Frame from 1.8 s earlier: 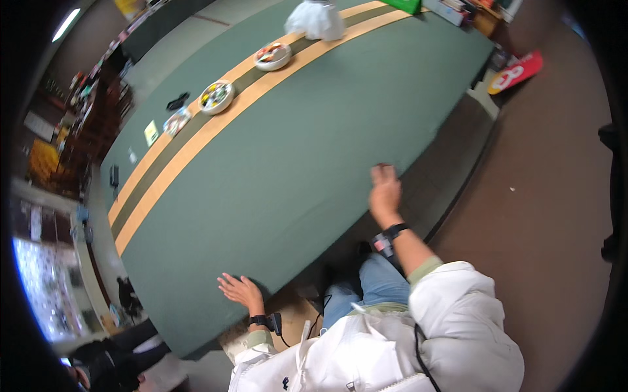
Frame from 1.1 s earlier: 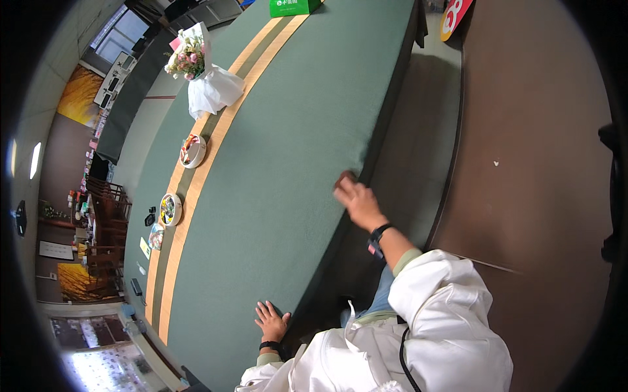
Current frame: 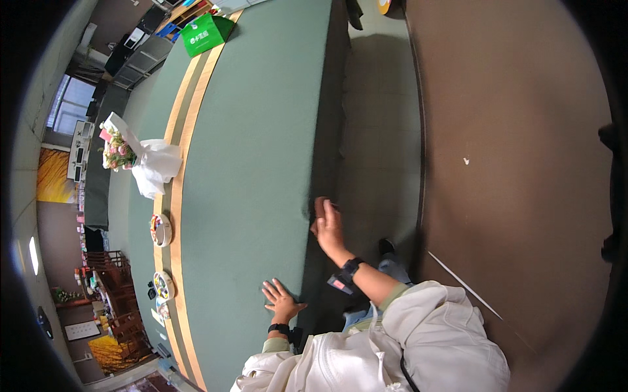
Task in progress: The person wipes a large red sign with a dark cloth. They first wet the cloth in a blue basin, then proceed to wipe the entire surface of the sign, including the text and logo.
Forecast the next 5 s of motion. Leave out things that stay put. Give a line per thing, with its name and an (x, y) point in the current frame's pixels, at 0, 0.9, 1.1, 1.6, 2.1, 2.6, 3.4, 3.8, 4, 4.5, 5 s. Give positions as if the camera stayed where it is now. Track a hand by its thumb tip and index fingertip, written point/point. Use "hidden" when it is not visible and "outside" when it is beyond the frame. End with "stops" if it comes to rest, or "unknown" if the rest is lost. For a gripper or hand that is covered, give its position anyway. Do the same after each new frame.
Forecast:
dark brown cloth: (321, 207) (335, 199) (301, 194) (282, 229) (283, 244) (292, 179) (315, 78) (309, 73) (309, 70) (331, 7) outside
left hand: (308, 306)/(272, 281) (316, 291)/(286, 273) (310, 287)/(285, 287) (294, 298)/(275, 309) (301, 306)/(278, 316) (294, 266)/(274, 273) (286, 136)/(270, 139) (307, 101)/(288, 100) (308, 107)/(289, 105) (311, 85)/(298, 95) (313, 9)/(305, 11)
right hand: (322, 217)/(327, 201) (339, 207)/(336, 200) (306, 201)/(295, 188) (288, 249)/(269, 242) (299, 259)/(284, 261) (312, 189)/(294, 192) (329, 83)/(318, 87) (316, 92)/(301, 88) (321, 82)/(305, 80) (340, 11)/(330, 11) outside

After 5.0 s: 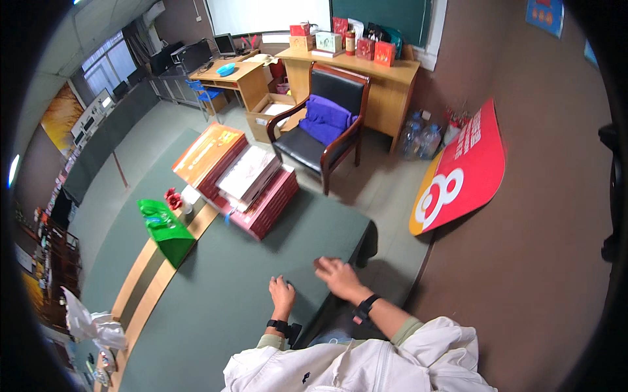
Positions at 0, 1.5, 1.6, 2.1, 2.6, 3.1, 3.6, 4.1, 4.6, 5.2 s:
dark brown cloth: (325, 263) (410, 167) (407, 159) (343, 142) (298, 148) (269, 146) (248, 124) (222, 104) (216, 78) (227, 74)
left hand: (288, 285)/(279, 277) (344, 193)/(333, 197) (342, 184)/(333, 188) (320, 136)/(314, 140) (285, 135)/(279, 140) (260, 141)/(256, 147) (234, 120)/(231, 123) (222, 104)/(219, 104) (206, 79)/(206, 79) (223, 75)/(226, 72)
right hand: (329, 277)/(319, 270) (412, 159)/(409, 158) (410, 151)/(406, 151) (342, 134)/(338, 136) (294, 144)/(292, 145) (264, 145)/(265, 143) (248, 120)/(245, 120) (224, 102)/(220, 103) (229, 71)/(229, 73) (232, 69)/(235, 69)

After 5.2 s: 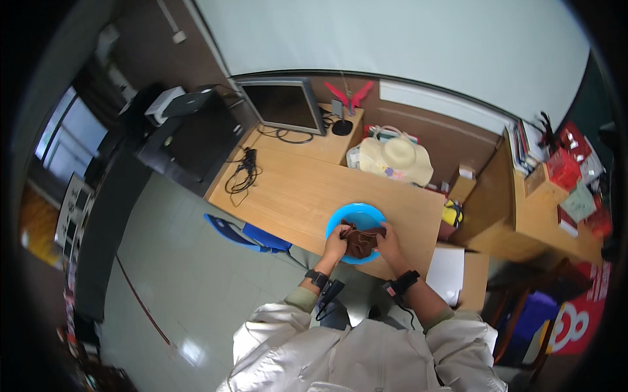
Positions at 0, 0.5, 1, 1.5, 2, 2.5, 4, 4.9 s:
dark brown cloth: (361, 242) (359, 242) (355, 247) (350, 230) (358, 226) (352, 237) (351, 219) (350, 237)
left hand: (344, 241)/(350, 229) (354, 246)/(359, 237) (363, 231)/(364, 235) (356, 240)/(362, 236) (357, 221)/(365, 229) (358, 223)/(360, 227) (340, 206)/(345, 204) (363, 221)/(359, 225)
right hand: (376, 232)/(379, 225) (356, 250)/(355, 242) (364, 243)/(366, 237) (351, 229)/(355, 222) (355, 220)/(361, 227) (365, 222)/(369, 228) (369, 217)/(375, 211) (352, 236)/(355, 230)

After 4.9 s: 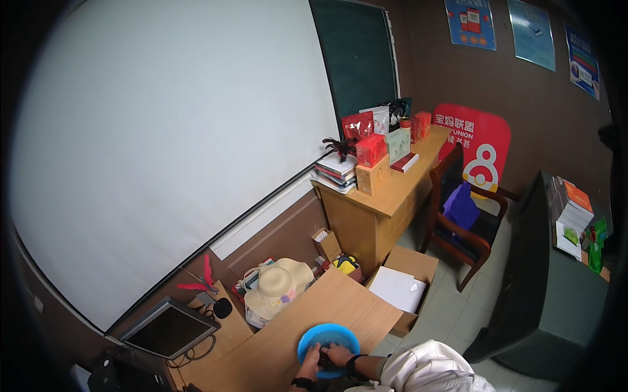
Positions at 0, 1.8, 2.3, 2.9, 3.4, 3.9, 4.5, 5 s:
dark brown cloth: (325, 358) (330, 352) (323, 351) (310, 347) (307, 336) (324, 343) (332, 354) (323, 352)
left hand: (317, 342)/(317, 346) (321, 348)/(318, 349) (336, 367)/(330, 353) (334, 354)/(329, 346) (326, 344)/(321, 335) (325, 353)/(316, 340) (331, 366)/(332, 348) (315, 335)/(328, 337)
right hand: (326, 356)/(321, 351) (341, 335)/(341, 326) (337, 355)/(336, 350) (316, 347)/(312, 344) (313, 337)/(307, 332) (329, 336)/(338, 337) (328, 340)/(325, 345) (318, 339)/(317, 347)

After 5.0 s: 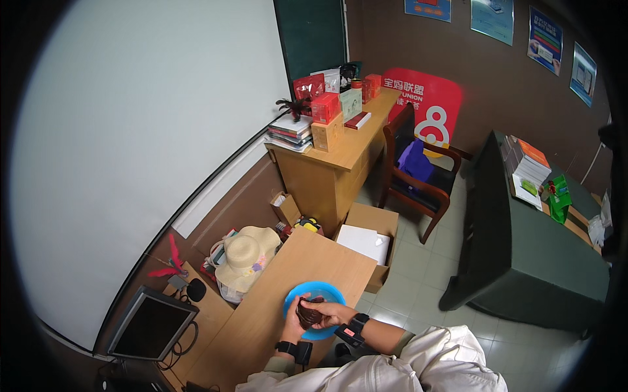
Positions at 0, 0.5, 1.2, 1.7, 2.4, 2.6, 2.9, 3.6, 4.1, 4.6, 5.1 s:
dark brown cloth: (309, 314) (312, 312) (303, 309) (305, 303) (303, 302) (305, 305) (306, 307) (307, 309) (308, 311) (306, 301) (303, 302)
left hand: (297, 297)/(310, 296) (309, 296)/(309, 291) (305, 298)/(305, 298) (290, 292)/(305, 296) (301, 278)/(305, 280) (307, 282)/(310, 286) (310, 287)/(312, 291) (304, 290)/(302, 294) (306, 291)/(309, 298) (297, 292)/(308, 291) (285, 291)/(295, 287)
right hand: (302, 301)/(302, 310) (300, 315)/(302, 316) (302, 315)/(311, 309) (295, 292)/(298, 302) (297, 301)/(301, 308) (296, 311)/(299, 315) (295, 313)/(301, 317) (298, 315)/(302, 314) (302, 320)/(316, 322) (304, 290)/(297, 304) (307, 291)/(300, 296)

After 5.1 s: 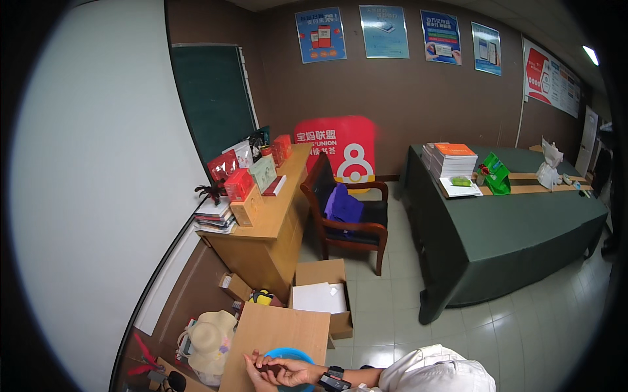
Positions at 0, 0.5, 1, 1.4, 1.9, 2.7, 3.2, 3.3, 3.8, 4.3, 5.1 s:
dark brown cloth: (270, 369) (282, 375) (284, 374) (281, 373) (276, 372) (282, 379) (286, 382) (283, 379) (289, 377) (345, 321) (418, 241)
left hand: (250, 364)/(258, 359) (274, 346)/(278, 356) (275, 354)/(278, 360) (277, 361)/(278, 367) (256, 362)/(277, 355) (273, 359)/(273, 359) (273, 362)/(273, 362) (274, 363)/(273, 364) (240, 379)/(250, 378) (327, 330)/(339, 331) (420, 222)/(424, 230)
right hand: (268, 359)/(264, 365) (277, 382)/(286, 382) (273, 382)/(282, 382) (279, 384)/(291, 383) (268, 372)/(278, 379) (276, 389)/(287, 390) (273, 386)/(281, 385) (274, 387)/(282, 389) (282, 379)/(278, 376) (352, 323)/(341, 316) (422, 229)/(418, 239)

